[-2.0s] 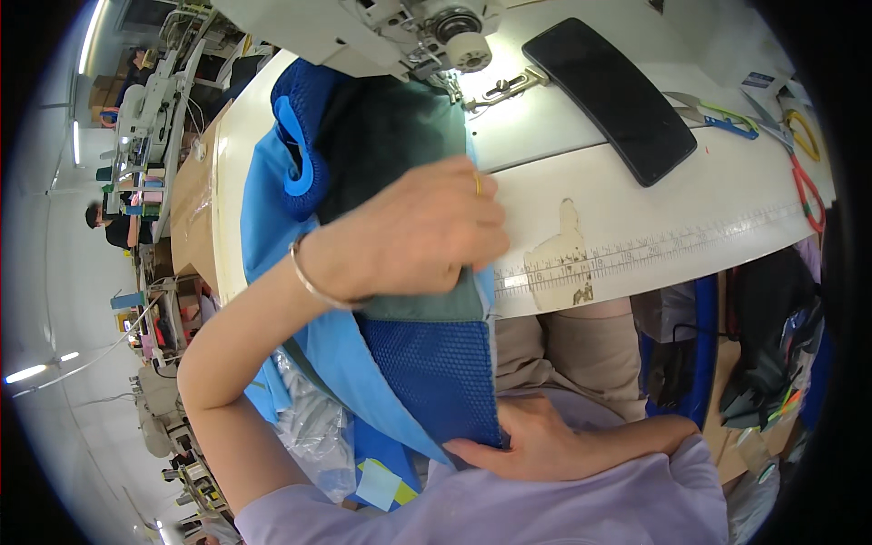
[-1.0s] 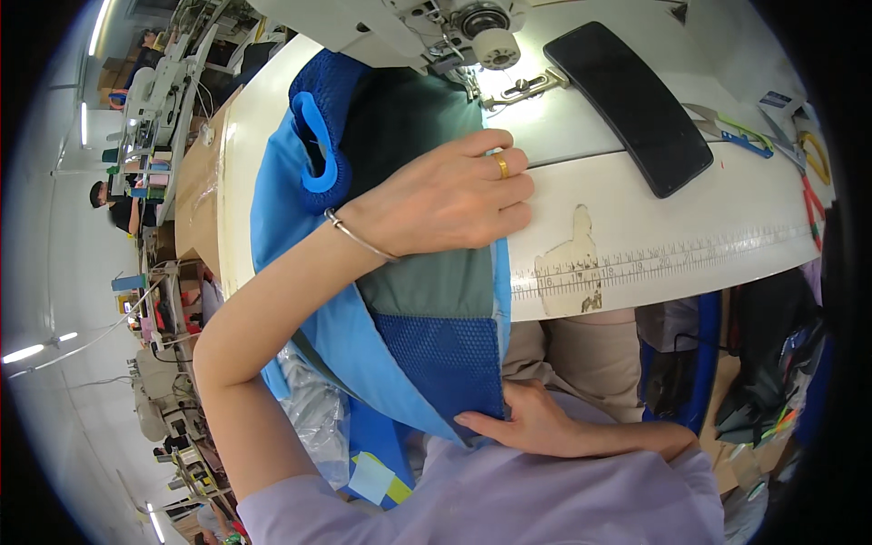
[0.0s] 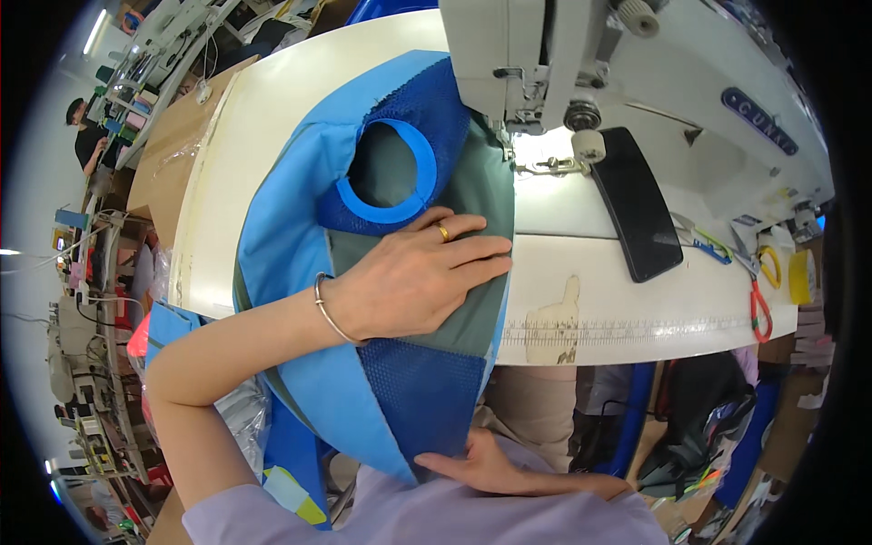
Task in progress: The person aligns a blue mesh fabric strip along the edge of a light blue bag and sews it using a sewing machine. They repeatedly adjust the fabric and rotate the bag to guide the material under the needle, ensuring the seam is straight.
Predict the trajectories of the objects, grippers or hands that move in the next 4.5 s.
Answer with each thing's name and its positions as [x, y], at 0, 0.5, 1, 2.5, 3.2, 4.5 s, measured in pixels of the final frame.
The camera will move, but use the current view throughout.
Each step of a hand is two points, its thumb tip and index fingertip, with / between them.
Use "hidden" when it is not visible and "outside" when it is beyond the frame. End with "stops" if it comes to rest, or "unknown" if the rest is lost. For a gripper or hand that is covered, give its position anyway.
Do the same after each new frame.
light blue bag with mesh pocket and green lining: [368, 252] [373, 219] [371, 221] [382, 229] [383, 223] [384, 169]
left hand: [458, 285]/[503, 264] [471, 217]/[510, 205] [436, 315]/[479, 285] [458, 313]/[448, 303] [464, 301]/[485, 286] [469, 197]/[511, 182]
right hand: [419, 460]/[414, 446] [426, 420]/[417, 405] [425, 430]/[422, 421] [494, 356]/[506, 332] [493, 362]/[494, 331] [527, 275]/[517, 244]

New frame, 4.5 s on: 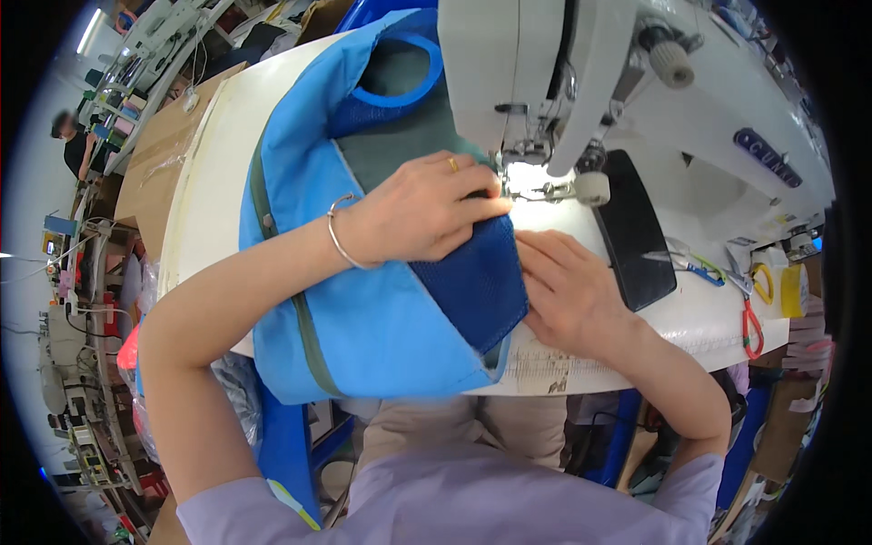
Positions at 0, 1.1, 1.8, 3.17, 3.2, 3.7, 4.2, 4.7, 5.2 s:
light blue bag with mesh pocket and green lining: [375, 191] [361, 258] [375, 250] [386, 258] [386, 256] [381, 253] [406, 269] [396, 263] [388, 259]
left hand: [462, 220]/[507, 206] [218, 275]/[237, 273] [450, 313]/[472, 283] [398, 334]/[450, 257] [394, 331]/[450, 256] [417, 385]/[455, 343] [448, 337]/[470, 318] [435, 317]/[458, 319] [425, 331]/[464, 324]
right hand: [520, 301]/[511, 270] [449, 432]/[447, 425] [451, 423]/[440, 409] [461, 327]/[480, 241] [458, 338]/[472, 253] [448, 432]/[443, 408] [421, 465]/[414, 446] [469, 380]/[473, 358] [472, 402]/[472, 384]

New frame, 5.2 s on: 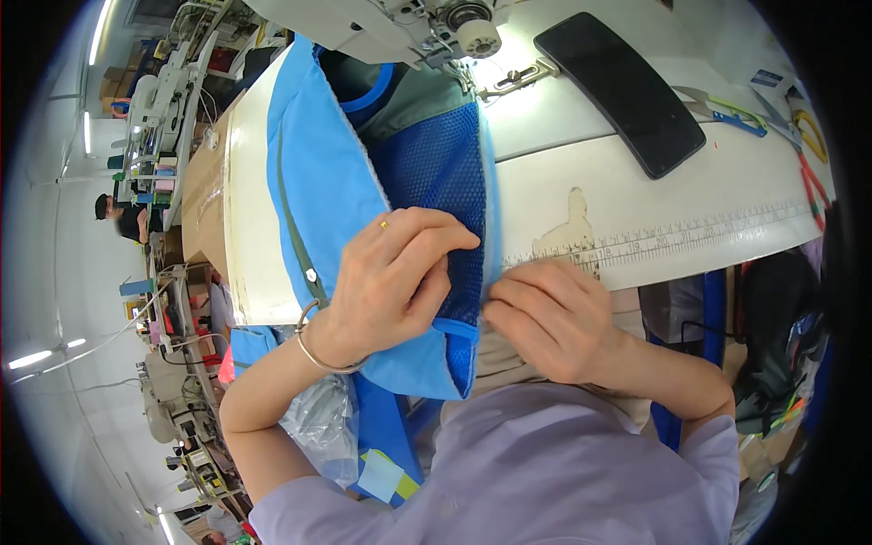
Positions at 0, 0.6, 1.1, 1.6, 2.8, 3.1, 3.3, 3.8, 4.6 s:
light blue bag with mesh pocket and green lining: [375, 198] [378, 201] [372, 195] [369, 197] [376, 188] [372, 181] [371, 176] [373, 161] [375, 162]
left hand: [436, 256]/[466, 238] [444, 318]/[468, 264] [355, 295]/[375, 263] [394, 305]/[411, 279] [475, 249]/[492, 181] [485, 208]/[488, 156] [483, 205]/[482, 147] [484, 185]/[488, 124] [461, 290]/[485, 205]
right hand: [506, 322]/[493, 301] [503, 332]/[488, 311] [490, 312]/[465, 280] [509, 323]/[499, 292] [511, 316]/[504, 296] [519, 317]/[511, 292] [527, 318]/[514, 294] [545, 302]/[527, 276] [536, 274]/[517, 242]

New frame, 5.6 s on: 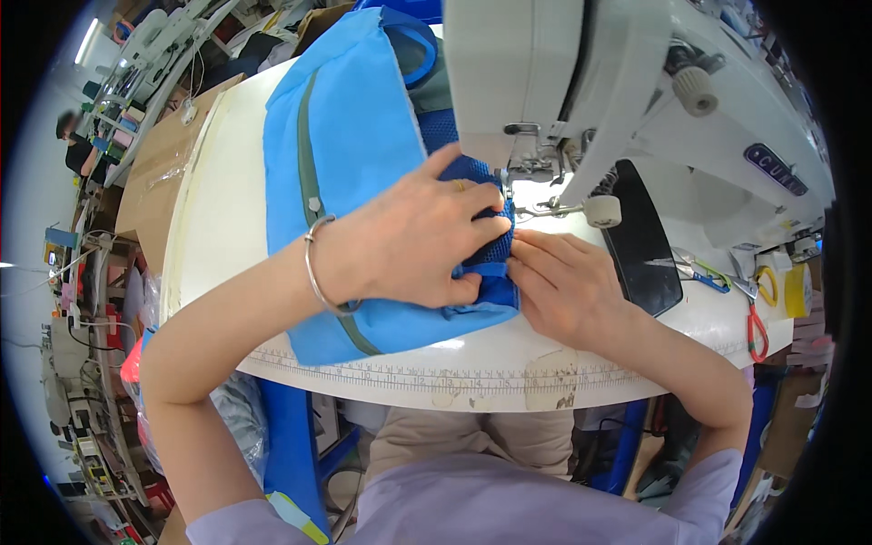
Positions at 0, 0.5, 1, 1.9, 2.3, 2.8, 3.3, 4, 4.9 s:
light blue bag with mesh pocket and green lining: [381, 170] [390, 186] [387, 203] [386, 196] [390, 202] [386, 203] [387, 177] [386, 155] [388, 140]
left hand: [462, 278]/[493, 228] [472, 331]/[429, 358] [449, 272]/[475, 246] [461, 262]/[481, 246] [458, 262]/[480, 253] [453, 284]/[481, 262] [463, 275]/[489, 259] [472, 218]/[495, 211] [465, 201]/[495, 201]
right hand: [519, 288]/[512, 265] [509, 323]/[499, 293] [495, 376]/[503, 354] [496, 374]/[504, 357] [495, 376]/[506, 360] [499, 370]/[506, 355] [513, 361]/[504, 337] [512, 301]/[510, 278] [511, 280]/[509, 261]

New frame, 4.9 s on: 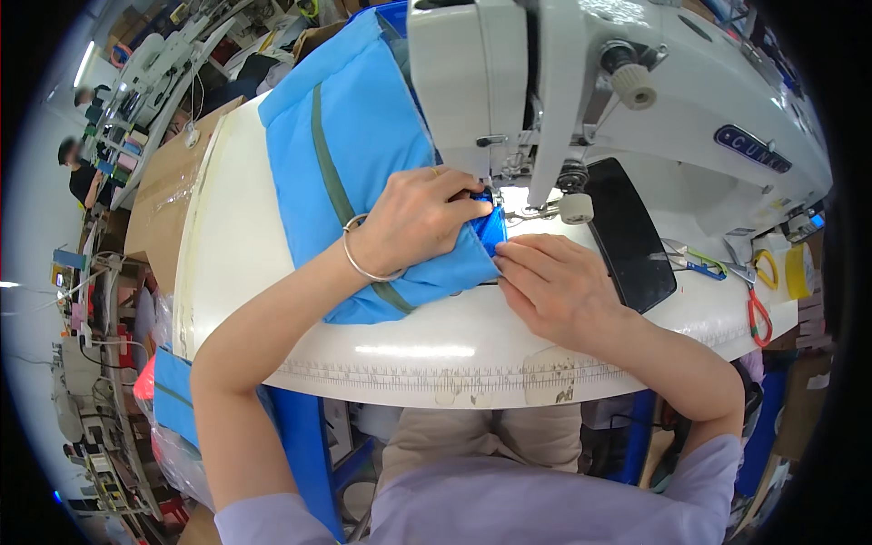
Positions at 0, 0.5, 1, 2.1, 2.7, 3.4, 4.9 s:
light blue bag with mesh pocket and green lining: [381, 157] [376, 154] [341, 227] [222, 338] [156, 419] [275, 410] [323, 356]
left hand: [458, 210]/[487, 208] [468, 208]/[485, 209] [425, 307]/[441, 293] [201, 334]/[223, 307] [137, 450]/[135, 413] [147, 154]/[139, 103] [402, 315]/[401, 258]
right hand: [506, 282]/[503, 264] [508, 284]/[505, 263] [517, 285]/[508, 272] [521, 330]/[501, 320] [353, 462]/[315, 439] [294, 411]/[285, 403] [405, 486]/[414, 492]

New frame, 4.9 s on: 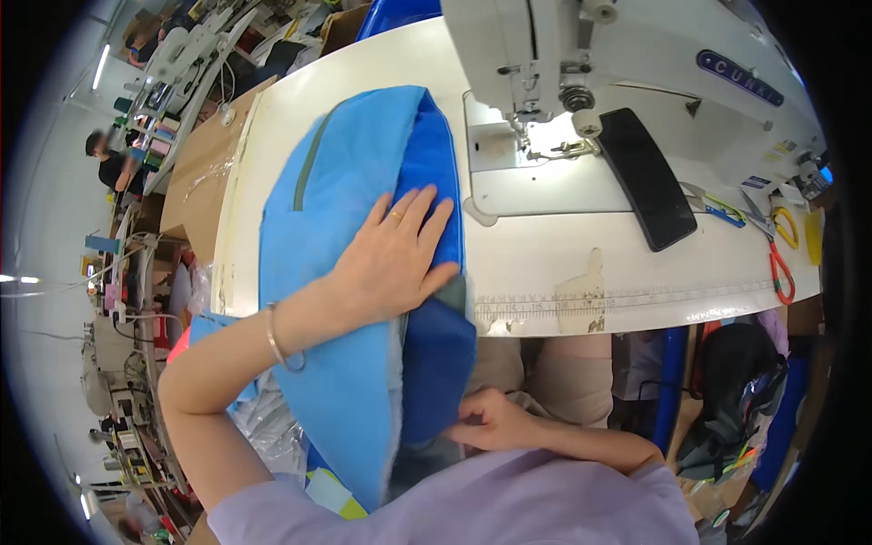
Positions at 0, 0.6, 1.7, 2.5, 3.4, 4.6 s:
light blue bag with mesh pocket and green lining: [368, 293] [415, 244] [417, 238] [420, 206] [428, 209] [432, 242]
left hand: [444, 253]/[444, 200] [503, 165]/[501, 128] [505, 218]/[504, 202] [465, 233]/[477, 214] [514, 215]/[516, 195] [498, 186]/[499, 179]
right hand: [440, 433]/[448, 441] [475, 381]/[504, 400] [470, 407]/[517, 415] [522, 226]/[524, 239] [545, 216]/[535, 193] [530, 327]/[537, 309]

